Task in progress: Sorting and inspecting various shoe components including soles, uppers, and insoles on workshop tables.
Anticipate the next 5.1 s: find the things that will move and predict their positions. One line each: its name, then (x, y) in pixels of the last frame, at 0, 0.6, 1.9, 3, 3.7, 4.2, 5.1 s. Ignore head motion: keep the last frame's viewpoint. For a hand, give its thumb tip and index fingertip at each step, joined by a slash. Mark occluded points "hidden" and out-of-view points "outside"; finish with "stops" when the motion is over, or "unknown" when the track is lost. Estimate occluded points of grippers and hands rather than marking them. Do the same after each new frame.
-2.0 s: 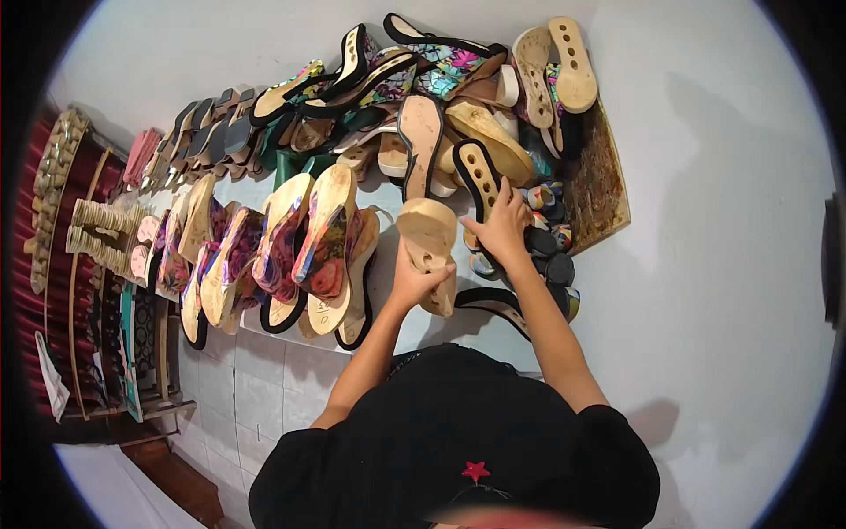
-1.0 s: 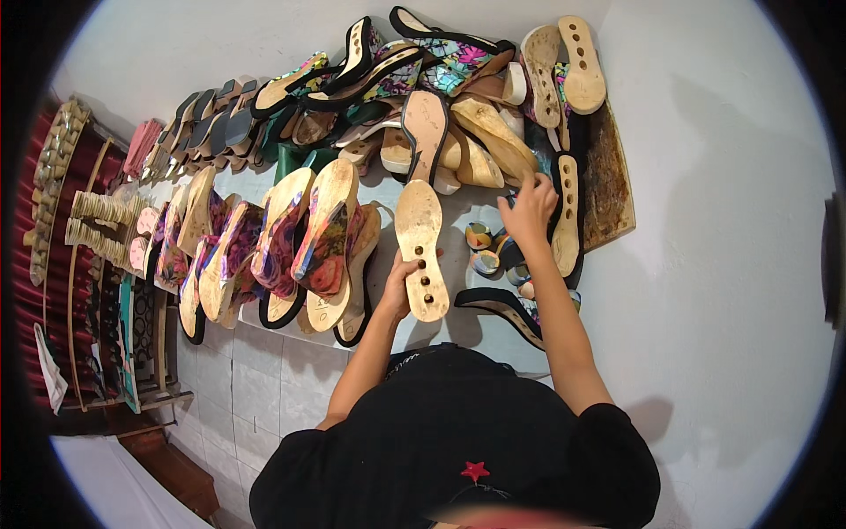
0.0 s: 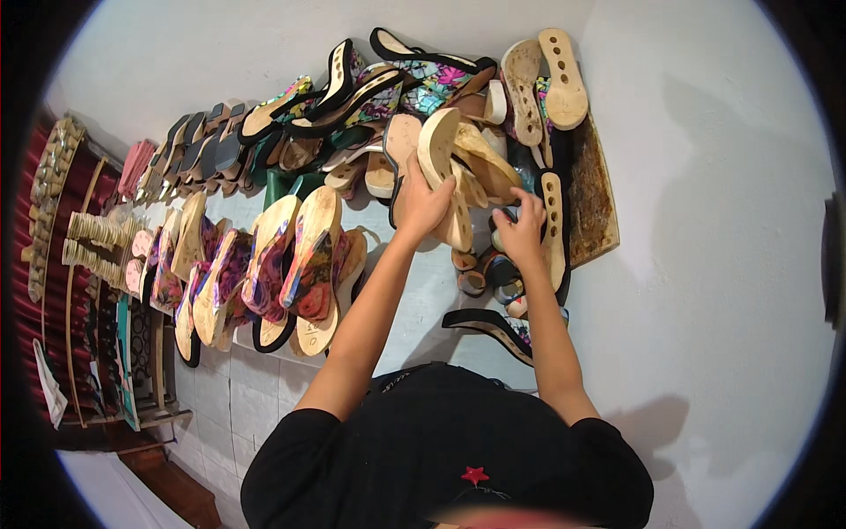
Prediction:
plain wooden wedge sole: (446, 175) (455, 131) (457, 151) stops
pink floral wedge sole: (524, 90) (523, 86) (480, 165) (432, 218) (422, 224) (423, 242) (397, 292)
pink floral wedge sole: hidden hidden hidden hidden (519, 115) (541, 220) (384, 232)
white-edged turquoise floral wedge sole: (563, 78) (563, 78) (563, 78) (566, 92) stops
left hand: (453, 178)/(419, 147) (480, 158)/(434, 125) (490, 186)/(473, 163) (407, 212)/(418, 197) (406, 222)/(404, 201) (393, 233)/(422, 229) (363, 294)/(370, 257)
right hand: (496, 213)/(515, 190) (507, 142)/(528, 114) (516, 223)/(521, 200) (570, 121)/(593, 102) (524, 137)/(535, 122) (629, 167)/(620, 147) (506, 279)/(491, 268)

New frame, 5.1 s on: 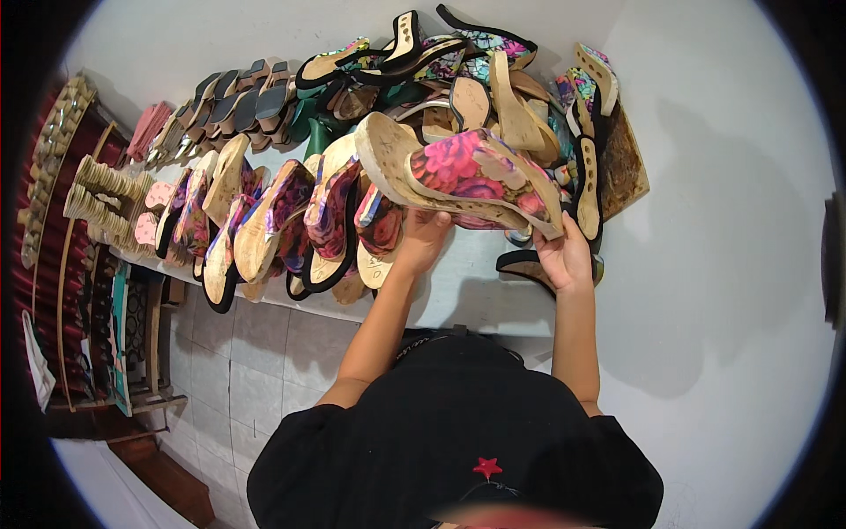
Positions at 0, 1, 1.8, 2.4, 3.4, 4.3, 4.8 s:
plain wooden wedge sole: (516, 112) (516, 112) (516, 112) (516, 112) (514, 110) (533, 164) (548, 185)
pink floral wedge sole: (482, 212) (501, 208) (438, 221) (441, 217) (449, 212) stops
pink floral wedge sole: (456, 169) (491, 283) (427, 276) (430, 268) (458, 253) (489, 251) (489, 251)
left hand: (448, 214)/(448, 187) (486, 230)/(508, 224) (440, 291)/(432, 263) (444, 294)/(432, 252) (484, 232)/(467, 207) (485, 189)/(463, 177) (490, 197)/(469, 183)
right hand: (567, 212)/(553, 204) (520, 288)/(508, 258) (440, 264)/(444, 250) (459, 250)/(455, 243) (514, 139)/(533, 118) (526, 194)/(544, 180) (538, 212)/(554, 200)

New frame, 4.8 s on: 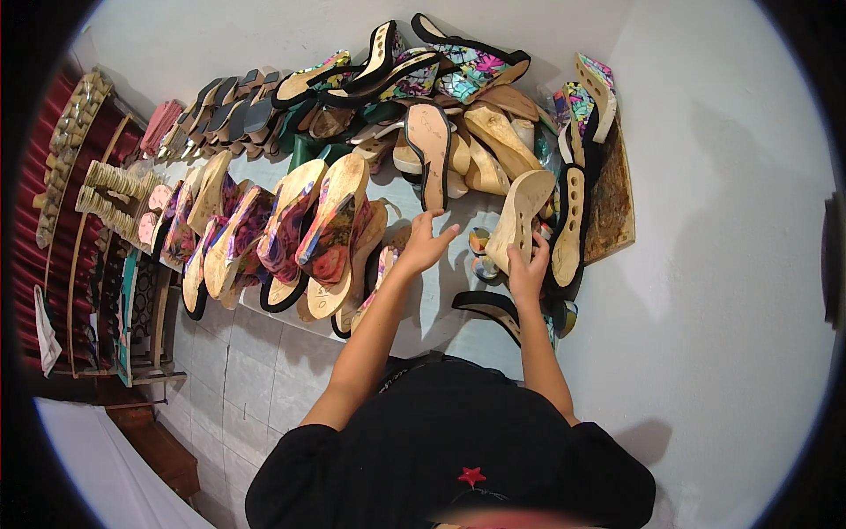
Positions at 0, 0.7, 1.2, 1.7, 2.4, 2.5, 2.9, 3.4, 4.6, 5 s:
plain wooden wedge sole: (520, 221) (514, 215) (513, 220) (529, 238) (528, 236) (528, 236) (529, 236) (530, 238) (523, 244) (523, 244)
black-edged heeled sole: (430, 156) (430, 154) (421, 157) (453, 218) (431, 234) (430, 234) (433, 241) (475, 155) (505, 130) (492, 121)
left hand: (456, 228)/(439, 210) (453, 202)/(446, 194) (435, 205)/(435, 195) (417, 246)/(428, 235) (413, 235)/(415, 229) (413, 236)/(414, 228) (414, 243)/(417, 228) (445, 160)/(451, 144) (490, 142)/(496, 129) (475, 140)/(480, 127)
right hand: (509, 248)/(533, 235) (486, 249)/(533, 231) (494, 250)/(528, 233) (536, 267)/(531, 244) (533, 264)/(539, 243) (533, 266)/(539, 244) (534, 262)/(540, 243) (533, 271)/(543, 250) (563, 145)/(574, 146) (559, 126)/(568, 126)

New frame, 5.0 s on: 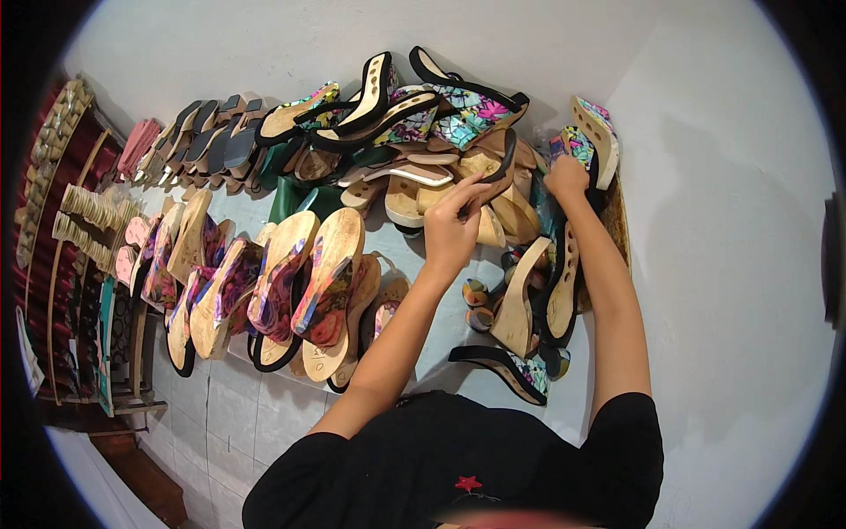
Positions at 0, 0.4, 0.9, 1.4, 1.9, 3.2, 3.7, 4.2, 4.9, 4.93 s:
plain wooden wedge sole: (518, 299) (518, 299) (518, 299) (523, 286) (489, 292) (448, 361) (459, 350) (393, 339) (397, 310) (397, 310)
black-edged heeled sole: (493, 175) (503, 152) (554, 162) stops
purple and pink floral wedge sole: (558, 152) (569, 169) (604, 251) (574, 292) (567, 319) (466, 415) (471, 409) (400, 412) (367, 376) (367, 377)
left hand: (479, 200)/(485, 187) (491, 186)/(499, 174) (536, 221)/(534, 175) (532, 300)/(505, 278) (462, 265)/(480, 256) (467, 388)/(456, 338) (465, 385)/(461, 336) (364, 365)/(384, 347) (352, 378)/(368, 354) (352, 377)/(368, 354)
right hand: (553, 171)/(561, 171) (591, 157)/(599, 171) (628, 294)/(621, 283) (600, 345)/(581, 319) (591, 345)/(575, 327) (461, 412)/(494, 380) (493, 384)/(485, 384) (417, 366)/(401, 367) (377, 338)/(384, 327) (377, 337)/(383, 327)

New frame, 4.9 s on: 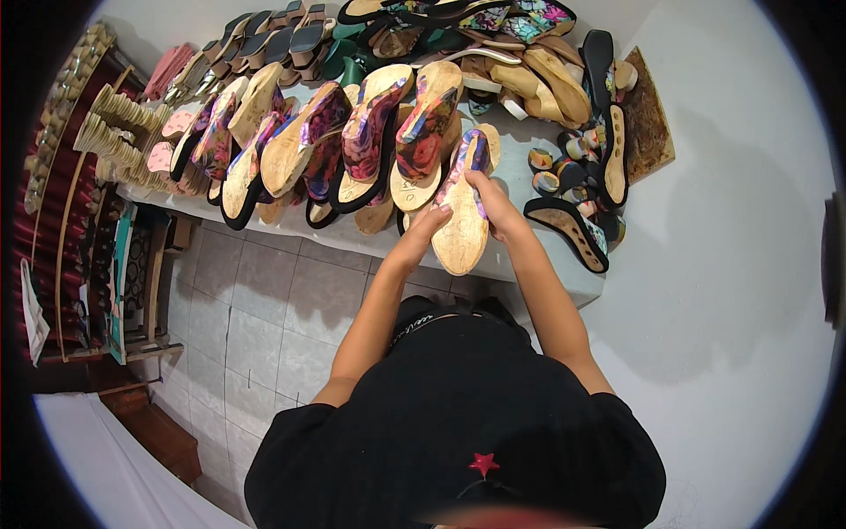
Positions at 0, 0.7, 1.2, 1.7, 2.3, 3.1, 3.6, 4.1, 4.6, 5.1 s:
white-edged turquoise floral wedge sole: (624, 79) (624, 79) (624, 79) (624, 79) (624, 79) (624, 79) (624, 69) (629, 43) (642, 53) (572, 131)
black-edged turquoise floral wedge sole: (571, 230) (571, 230) (569, 226) (579, 209) (642, 69) (632, 16) (597, 40) (590, 39) (600, 35) (600, 35)
left hand: (446, 206)/(453, 197) (433, 204)/(442, 194) (450, 227)/(448, 201) (562, 282)/(568, 268) (559, 214)/(542, 202) (598, 107)/(591, 102) (601, 89)/(592, 76) (593, 85)/(582, 67) (623, 70)/(610, 51) (564, 131)/(552, 122)
right hand: (467, 173)/(462, 178) (470, 167)/(465, 178) (560, 223)/(586, 207) (582, 214)/(595, 200) (645, 58)/(660, 62) (640, 5)/(653, 15) (623, 81)/(632, 78) (645, 44)/(650, 37) (652, 17)/(656, 11) (609, 73)/(610, 73)

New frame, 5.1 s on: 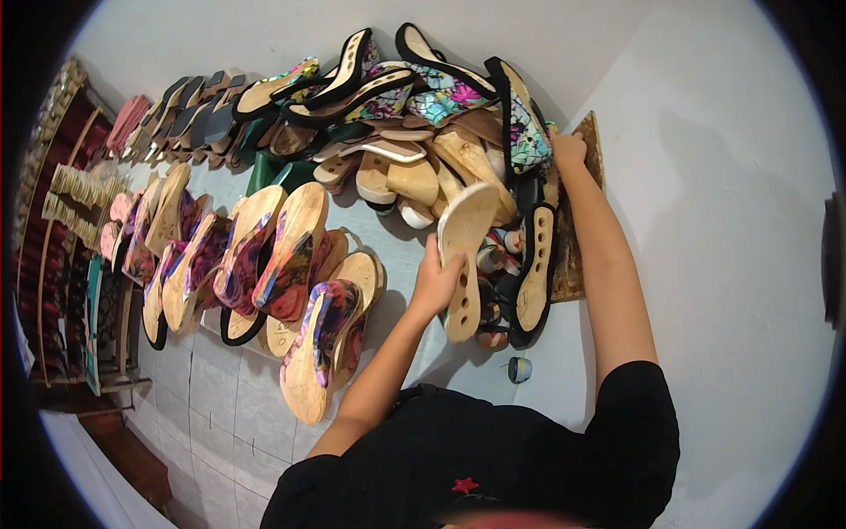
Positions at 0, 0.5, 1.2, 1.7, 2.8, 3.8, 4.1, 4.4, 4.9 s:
white-edged turquoise floral wedge sole: (463, 261) (435, 313) (432, 313) (423, 329) (416, 339) (410, 353) stops
pink insole with brown strap: hidden hidden hidden hidden (563, 62) (334, 270) (298, 314) (228, 385) (164, 447)
left hand: (459, 252)/(450, 236) (431, 307)/(424, 294) (427, 307)/(420, 295) (417, 323)/(402, 314) (425, 337)/(412, 312) (349, 266)/(360, 234) (307, 310)/(322, 282) (233, 388)/(236, 361) (172, 446)/(175, 428)
right hand: (554, 141)/(557, 140) (560, 151)/(558, 136) (550, 154)/(553, 159) (562, 142)/(566, 140) (649, 49)/(648, 51) (423, 315)/(399, 274) (391, 325)/(373, 289) (289, 438)/(264, 380) (184, 464)/(173, 449)

